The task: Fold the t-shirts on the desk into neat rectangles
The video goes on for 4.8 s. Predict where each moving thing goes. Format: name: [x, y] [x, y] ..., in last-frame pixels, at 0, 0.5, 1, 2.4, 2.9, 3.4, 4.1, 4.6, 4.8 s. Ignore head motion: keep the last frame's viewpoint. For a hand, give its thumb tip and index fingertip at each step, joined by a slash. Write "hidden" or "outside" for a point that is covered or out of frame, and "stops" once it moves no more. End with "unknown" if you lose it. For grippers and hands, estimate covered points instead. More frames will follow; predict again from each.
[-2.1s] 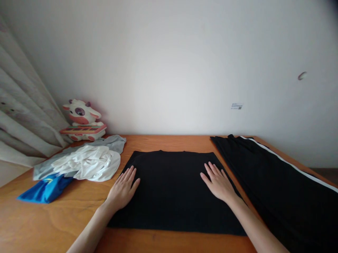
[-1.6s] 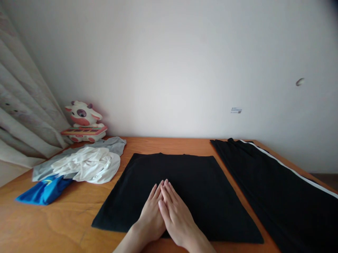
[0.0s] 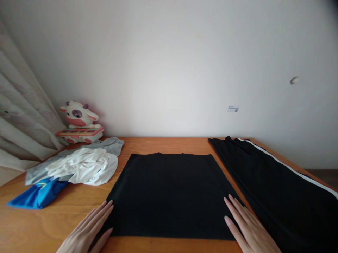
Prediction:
black t-shirt: [173, 193] [171, 200] [170, 205] [170, 205] [170, 205] [170, 205] [170, 198] [180, 196] [186, 193]

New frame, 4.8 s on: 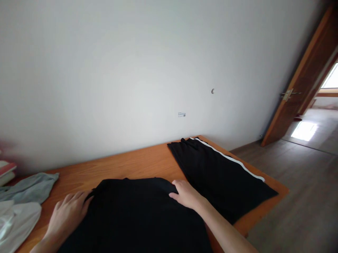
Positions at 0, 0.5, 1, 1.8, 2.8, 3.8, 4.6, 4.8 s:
black t-shirt: [137, 219] [162, 199] [219, 170] [213, 175] [181, 174] stops
white t-shirt with dark print: [15, 225] [15, 225] [15, 225] [15, 225] [15, 225] hidden [143, 207] [140, 211]
left hand: [91, 199]/[94, 198] [124, 168]/[123, 166] [208, 165]/[207, 159] [220, 216]/[221, 204] [104, 203]/[109, 194] unknown
right hand: [172, 194]/[171, 190] [207, 206]/[201, 196] [234, 162]/[239, 160] [237, 170]/[235, 171] [137, 192]/[137, 183] [139, 198]/[140, 188] [133, 198]/[136, 189] [128, 205]/[130, 196]

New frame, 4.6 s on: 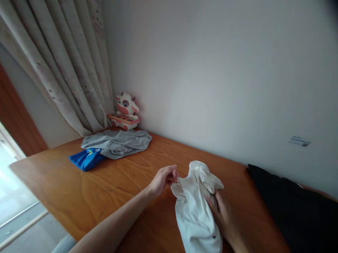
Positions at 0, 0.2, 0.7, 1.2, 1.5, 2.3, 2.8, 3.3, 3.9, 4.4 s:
white t-shirt with dark print: [196, 207] [196, 209] [198, 209] [204, 208] [201, 207] [199, 204] [208, 198] [206, 209] [215, 200] [211, 204]
left hand: [175, 165]/[175, 179] [184, 180]/[181, 179] [191, 190]/[190, 197] [195, 208]/[194, 191] [184, 179]/[184, 182] [183, 174]/[183, 172] [173, 165]/[174, 166] [194, 196]/[195, 190] [194, 210]/[199, 190] [187, 185]/[190, 171]
right hand: [206, 198]/[206, 189] [202, 201]/[201, 193] [194, 207]/[198, 190] [207, 194]/[201, 187] [219, 192]/[206, 191] [211, 193]/[205, 201] [240, 194]/[229, 192] [197, 214]/[202, 191] [222, 190]/[208, 188] [209, 197]/[208, 188]

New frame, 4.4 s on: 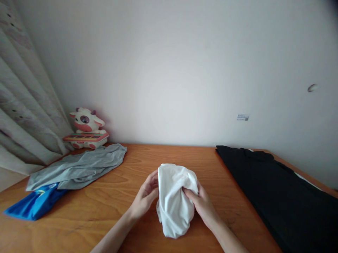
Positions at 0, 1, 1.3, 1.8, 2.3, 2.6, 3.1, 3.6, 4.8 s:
white t-shirt with dark print: [176, 198] [180, 195] [177, 195] [177, 188] [178, 195] [173, 198] [173, 200] [174, 201] [178, 198]
left hand: [161, 187]/[164, 172] [167, 190]/[169, 194] [160, 179]/[161, 184] [167, 231]/[169, 182] [152, 175]/[155, 179] [153, 176]/[149, 169] [153, 182]/[152, 184] [151, 174]/[153, 181] [123, 167]/[123, 167]
right hand: [184, 189]/[184, 181] [197, 175]/[187, 178] [196, 177]/[199, 171] [188, 190]/[186, 186] [204, 172]/[196, 178] [196, 177]/[202, 171] [191, 185]/[197, 190] [202, 177]/[202, 175] [241, 173]/[241, 175]

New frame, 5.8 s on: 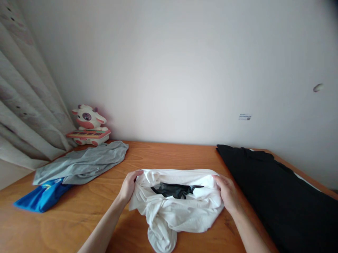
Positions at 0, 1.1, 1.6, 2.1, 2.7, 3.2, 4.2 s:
white t-shirt with dark print: [175, 201] [176, 200] [175, 204] [169, 211] [175, 211] [191, 227] [178, 170]
left hand: [142, 170]/[142, 177] [144, 167]/[144, 171] [159, 195]/[157, 185] [135, 183]/[139, 181] [145, 176]/[144, 180] [144, 190]/[147, 192] [134, 170]/[136, 168]
right hand: [211, 175]/[211, 183] [205, 173]/[203, 177] [192, 206]/[190, 179] [205, 183]/[201, 174] [196, 185]/[201, 177] [216, 202]/[208, 195] [219, 173]/[216, 173]

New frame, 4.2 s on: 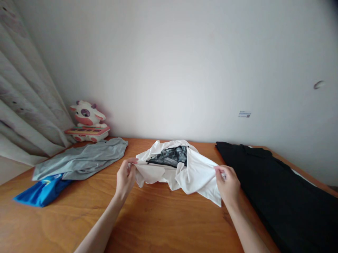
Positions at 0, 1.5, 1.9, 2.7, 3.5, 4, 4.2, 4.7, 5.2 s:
white t-shirt with dark print: [177, 166] [170, 181] [171, 201] [174, 206] [178, 216] [180, 213] [179, 213] stops
left hand: [134, 166]/[136, 164] [130, 159]/[133, 161] [154, 192]/[153, 205] [133, 163]/[130, 161] [153, 194]/[159, 192] [149, 182]/[154, 169] [142, 171]/[144, 172] [153, 175]/[154, 172] [123, 163]/[119, 160]
right hand: [218, 169]/[215, 169] [196, 190]/[193, 190] [198, 173]/[196, 174] [215, 169]/[215, 187] [189, 186]/[191, 173] [216, 168]/[213, 172] [220, 170]/[221, 169] [196, 179]/[195, 174] [200, 175]/[204, 182]

